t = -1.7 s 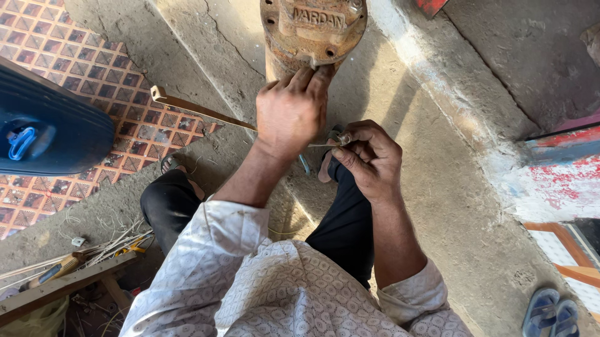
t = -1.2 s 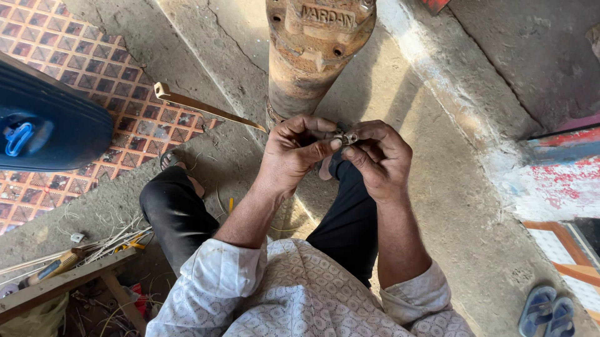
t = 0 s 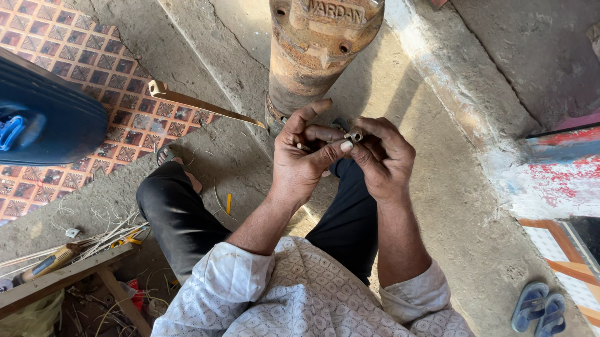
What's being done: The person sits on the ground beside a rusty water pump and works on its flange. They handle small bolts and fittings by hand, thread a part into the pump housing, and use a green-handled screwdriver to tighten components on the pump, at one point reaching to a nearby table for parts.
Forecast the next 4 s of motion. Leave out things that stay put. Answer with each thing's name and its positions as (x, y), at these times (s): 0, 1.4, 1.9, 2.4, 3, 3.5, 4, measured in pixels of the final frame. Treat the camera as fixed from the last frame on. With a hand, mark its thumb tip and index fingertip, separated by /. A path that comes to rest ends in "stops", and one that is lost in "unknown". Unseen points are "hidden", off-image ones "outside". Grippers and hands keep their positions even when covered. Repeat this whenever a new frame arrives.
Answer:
metal strap with square threaded end: (353, 137) (349, 145) (347, 135) (337, 97) (334, 69) (330, 74) (331, 83)
left hand: (346, 147)/(328, 104) (341, 152)/(331, 118) (342, 151)/(341, 127) (333, 111)/(324, 80) (330, 80)/(312, 85) (328, 87)/(311, 71) (304, 80)/(311, 72)
right hand: (351, 147)/(358, 124) (349, 152)/(358, 144) (347, 146)/(357, 130) (342, 108)/(345, 95) (336, 85)/(342, 86) (329, 109)/(336, 106) (320, 131)/(317, 106)

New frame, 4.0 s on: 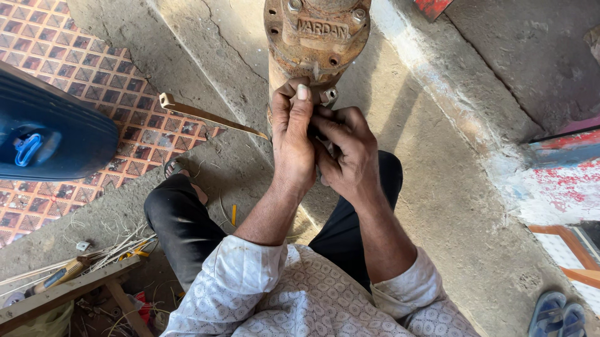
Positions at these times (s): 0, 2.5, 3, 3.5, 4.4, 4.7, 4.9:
green-handled screwdriver: hidden hidden hidden outside (258, 194) (254, 173) (229, 151)
metal strap with square threaded end: (328, 95) (291, 168) (279, 175) (264, 183) (273, 177) (276, 173) (290, 166)
right hand: (320, 142)/(315, 117) (279, 170)/(287, 164) (274, 177)/(277, 172) (267, 182)/(263, 179) (276, 176)/(264, 178) (278, 165)/(262, 169) (289, 164)/(280, 163)

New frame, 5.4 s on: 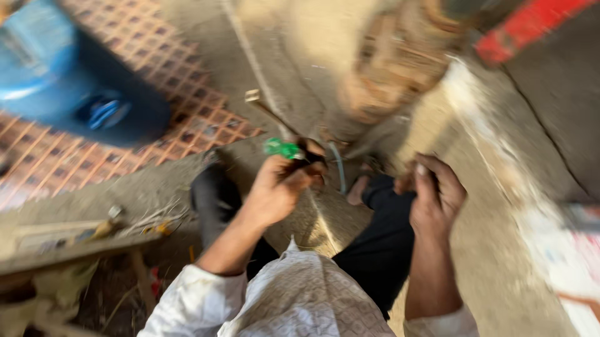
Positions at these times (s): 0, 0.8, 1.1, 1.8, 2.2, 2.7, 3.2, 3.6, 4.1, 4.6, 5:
green-handled screwdriver: (283, 150) (317, 133) (324, 135) (339, 141) (301, 136) (152, 183) (266, 251) (267, 256) (262, 210) (258, 164) (323, 155)
metal strap with square threaded end: (351, 168) (376, 139) stops
left hand: (312, 168)/(320, 153) (340, 133)/(337, 111) (340, 134)/(351, 126) (365, 151)/(356, 123) (324, 139)/(324, 130) (162, 168)/(166, 173) (268, 237)/(266, 248) (271, 242)/(266, 250) (267, 196)/(265, 203) (273, 165)/(273, 153) (351, 166)/(349, 157)
right hand: (422, 170)/(420, 158) (383, 140)/(433, 90) (383, 132)/(433, 85) (379, 129)/(436, 93) (379, 127)/(437, 93) (440, 143)/(448, 134) (333, 201)/(337, 202) (338, 203)/(344, 207) (329, 196)/(333, 200) (508, 116)/(507, 109) (396, 168)/(407, 158)

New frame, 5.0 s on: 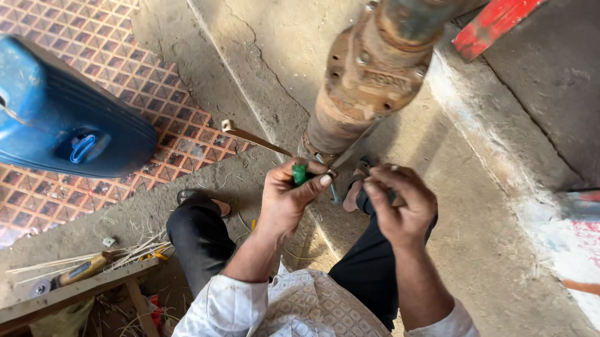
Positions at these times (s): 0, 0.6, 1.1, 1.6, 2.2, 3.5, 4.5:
green-handled screwdriver: (299, 174) (316, 133) (325, 133) (326, 142) (336, 167) (344, 149) (342, 155)
metal strap with square threaded end: (356, 142) (361, 123) (361, 132) (366, 141) (369, 155) (370, 161) (370, 163)
left hand: (328, 182)/(324, 174) (343, 133)/(335, 126) (350, 139)/(340, 131) (351, 148)/(340, 136) (354, 169)/(351, 149) (367, 174)/(349, 118) (367, 178)/(346, 126)
right hand: (370, 181)/(379, 171) (353, 132)/(369, 131) (352, 144)/(369, 140) (363, 153)/(371, 143) (367, 165)/(374, 153) (373, 169)/(377, 161) (374, 172)/(378, 164)

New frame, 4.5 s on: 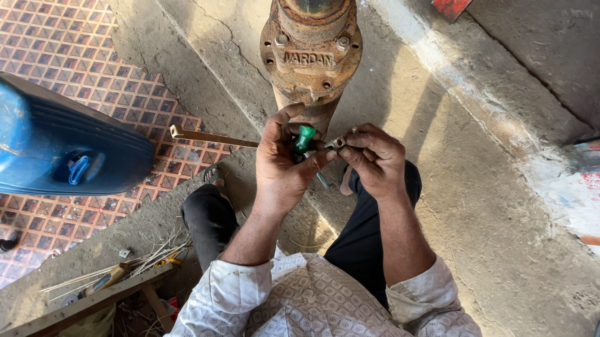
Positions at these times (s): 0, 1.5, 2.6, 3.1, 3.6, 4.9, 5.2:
green-handled screwdriver: (304, 139) (305, 148) (305, 146) (320, 147) (326, 157) (358, 143) (343, 145)
metal strap with square threaded end: (336, 143) (337, 149) (343, 139) (353, 136) (353, 135) (385, 117) (377, 130)
left hand: (332, 159)/(302, 109) (329, 156)/(308, 119) (330, 155)/(299, 116) (344, 150)/(326, 129) (350, 146)/(344, 143) (378, 136)/(372, 125) (369, 139)/(376, 129)
right hand: (344, 152)/(347, 142) (346, 156)/(348, 145) (350, 145)/(349, 138) (365, 136)/(359, 130) (369, 132)/(362, 127) (403, 113)/(396, 111) (391, 125)/(386, 128)

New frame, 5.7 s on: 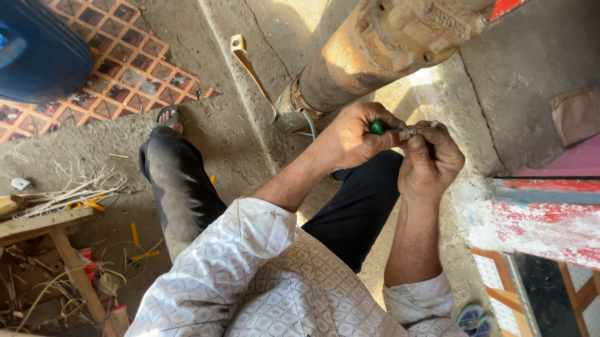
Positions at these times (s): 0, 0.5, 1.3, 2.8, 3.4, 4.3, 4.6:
green-handled screwdriver: (377, 127) (364, 127) (371, 119) (364, 124) (357, 129) (357, 137) (353, 134)
metal strap with square threaded end: (410, 133) (401, 131) (398, 134) (400, 133) (394, 139) (396, 136) (391, 138)
left hand: (398, 139)/(401, 133) (389, 135)/(388, 133) (379, 139)/(376, 141) (392, 136)/(387, 137) (386, 139)/(387, 140) (386, 141)/(390, 140) (382, 138)/(388, 137)
right hand: (414, 139)/(419, 131) (405, 139)/(405, 129) (393, 151)/(403, 130) (397, 144)/(404, 132) (393, 148)/(402, 138) (394, 146)/(403, 135) (390, 149)/(399, 137)

